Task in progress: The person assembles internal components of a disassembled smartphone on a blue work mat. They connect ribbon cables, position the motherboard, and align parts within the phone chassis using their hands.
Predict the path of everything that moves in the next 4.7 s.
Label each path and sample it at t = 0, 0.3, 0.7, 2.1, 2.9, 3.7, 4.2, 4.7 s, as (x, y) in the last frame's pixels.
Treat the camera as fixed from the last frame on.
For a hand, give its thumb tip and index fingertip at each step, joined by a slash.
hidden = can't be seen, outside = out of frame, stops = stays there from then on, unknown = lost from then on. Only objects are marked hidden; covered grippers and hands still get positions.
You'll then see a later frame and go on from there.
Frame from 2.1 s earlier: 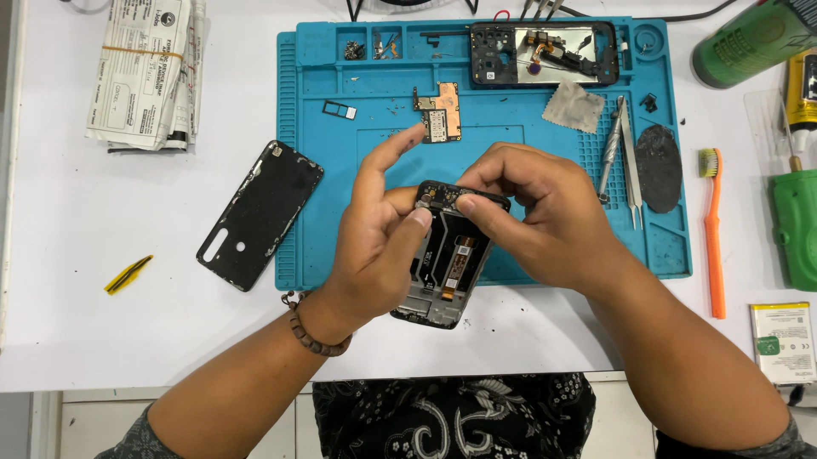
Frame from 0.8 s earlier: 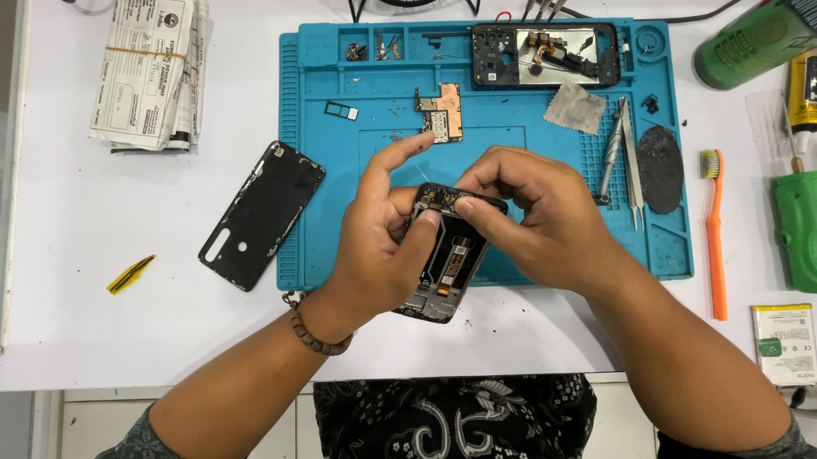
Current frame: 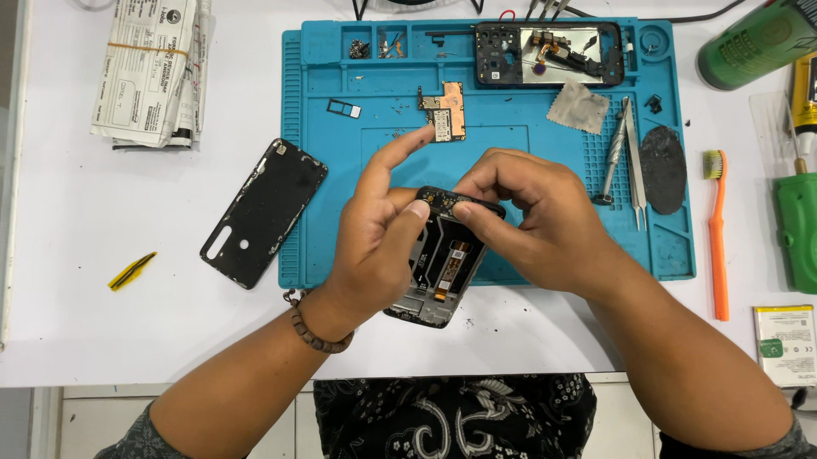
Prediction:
phone chassis with ribbon cables: (443, 258) (441, 258) (442, 259) (425, 152) (433, 193) (351, 166) (394, 191) (416, 210)
motherboard with copper shielding: (444, 113) (444, 113) (444, 113) (444, 113) (444, 113) (444, 113) (441, 123) (466, 124)
left hand: (422, 204)/(429, 131) (424, 201)/(435, 137) (437, 206)/(434, 139) (388, 151)/(367, 95) (429, 192)/(373, 109) (340, 171)/(278, 88) (385, 185)/(347, 98) (411, 194)/(396, 117)
right hand: (457, 207)/(463, 209) (455, 208)/(460, 210) (454, 206)/(463, 210) (480, 215)/(463, 157) (644, 56)/(636, 59) (592, 77)/(610, 81) (439, 137)/(445, 78) (473, 127)/(477, 111)

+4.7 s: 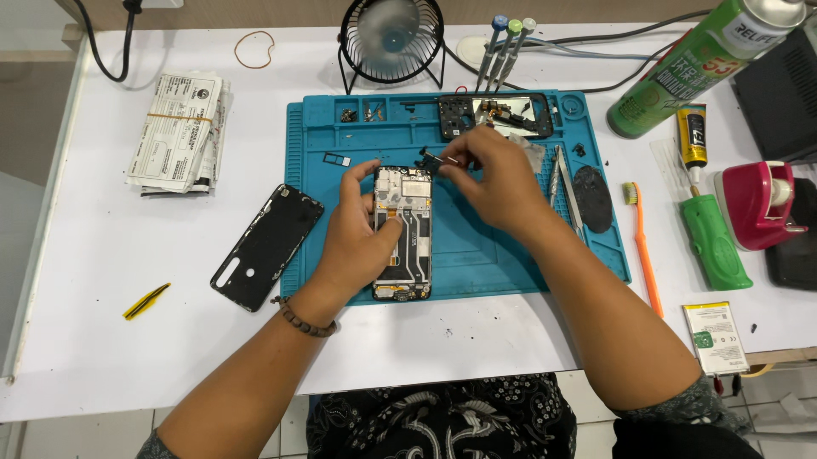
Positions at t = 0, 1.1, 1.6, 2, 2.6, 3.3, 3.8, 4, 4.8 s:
phone chassis with ribbon cables: (402, 233) (423, 253) (427, 268) stops
motherboard with copper shielding: (437, 162) (472, 135) (452, 188) (414, 221) (400, 228) (396, 229) (395, 221) (391, 215) (404, 208)
black camera module strip: (492, 110) (492, 110) (492, 110) (492, 110) hidden hidden (460, 153) (447, 175) (427, 189)
left hand: (398, 218)/(384, 161) (403, 209)/(371, 211) (408, 202)/(387, 184) (414, 219)/(417, 204) (406, 221)/(418, 206) (408, 220)/(419, 211) (399, 218)/(404, 199) (395, 211)/(403, 196) (410, 208)/(413, 204)
right hand: (444, 169)/(446, 157) (496, 147)/(489, 131) (469, 181)/(470, 160) (467, 166)/(463, 149) (482, 105)/(495, 98) (510, 96)/(503, 103) (479, 138)/(473, 140) (467, 162)/(461, 162) (448, 186)/(439, 173)

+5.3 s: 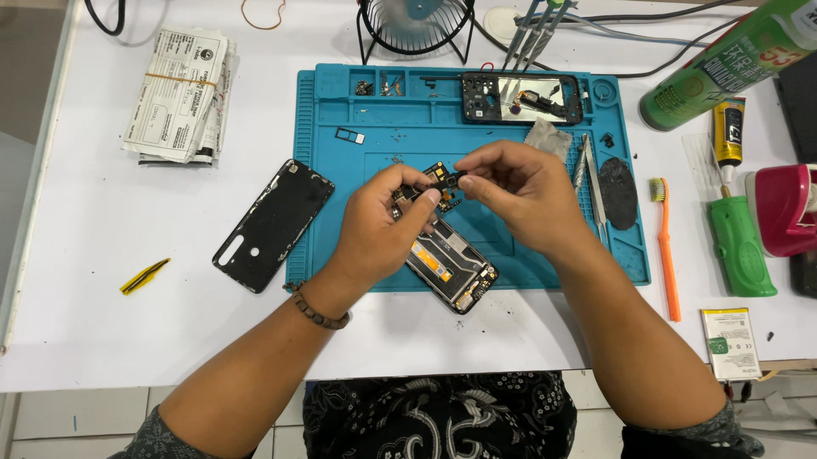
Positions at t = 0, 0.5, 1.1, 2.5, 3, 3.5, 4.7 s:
black camera module strip: (451, 180) (457, 162) (455, 158) (445, 169) (444, 168) (445, 169) (438, 178)
left hand: (430, 192)/(433, 186) (411, 186)/(426, 170) (426, 198)/(420, 153) (432, 198)/(427, 162) (431, 198)/(426, 165) (433, 202)/(427, 166) (416, 178)/(423, 170)
right hand: (464, 184)/(461, 165) (471, 169)/(474, 148) (469, 166)/(472, 147) (459, 175)/(460, 161) (457, 175)/(458, 161) (458, 175)/(460, 162) (456, 184)/(455, 169)

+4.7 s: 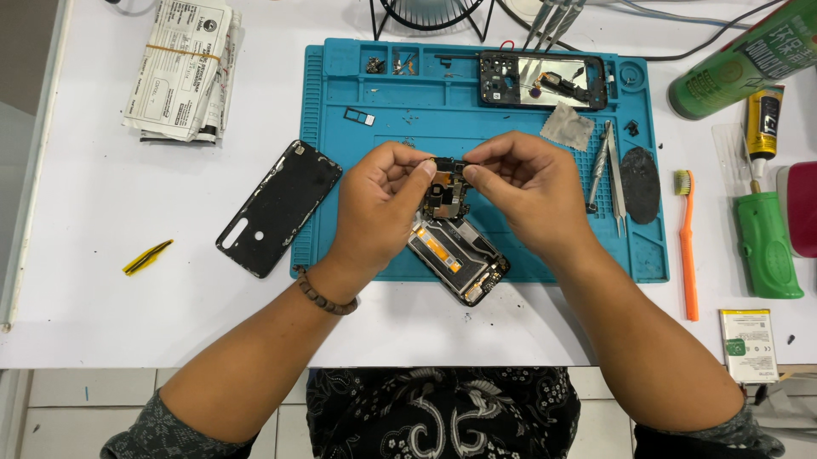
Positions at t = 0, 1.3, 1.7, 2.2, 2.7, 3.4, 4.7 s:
left hand: (427, 163)/(435, 155) (425, 169)/(434, 163) (429, 168)/(441, 157) (428, 168)/(438, 161) (427, 166)/(439, 157) (445, 184)/(437, 157) (438, 182)/(428, 159)

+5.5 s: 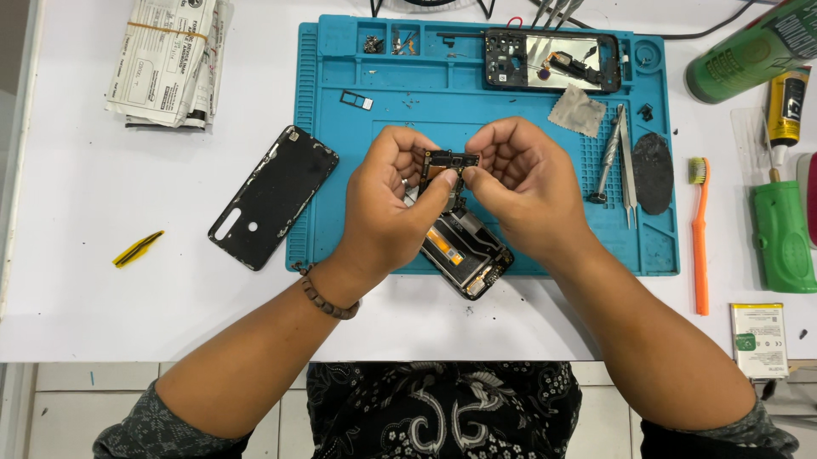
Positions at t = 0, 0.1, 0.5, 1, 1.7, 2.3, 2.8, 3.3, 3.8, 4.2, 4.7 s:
motherboard with copper shielding: (443, 179) (442, 177) (440, 175) (439, 173) (442, 164) (491, 133) (462, 151) (433, 171) (442, 178) stops
black camera module strip: (451, 159) (450, 157) (446, 153) (447, 154) (444, 147) (471, 122) (442, 136) (410, 156) (423, 163) (426, 166) (419, 165)
left hand: (448, 173)/(435, 150) (445, 170)/(435, 147) (440, 166)/(429, 144) (441, 166)/(430, 145) (444, 160)/(418, 143) (437, 197)/(403, 134) (452, 172)/(427, 133) (429, 159)/(425, 158) (440, 173)/(437, 168) (444, 176)/(445, 172) (440, 171)/(440, 163)
right hand: (471, 172)/(471, 145) (471, 172)/(470, 145) (469, 163)/(464, 148) (472, 157)/(468, 155) (450, 195)/(451, 159) (517, 127)/(508, 109) (475, 162)/(482, 112) (657, 54)/(663, 33) (615, 67)/(600, 29) (602, 55)/(593, 49) (588, 74)/(586, 66)

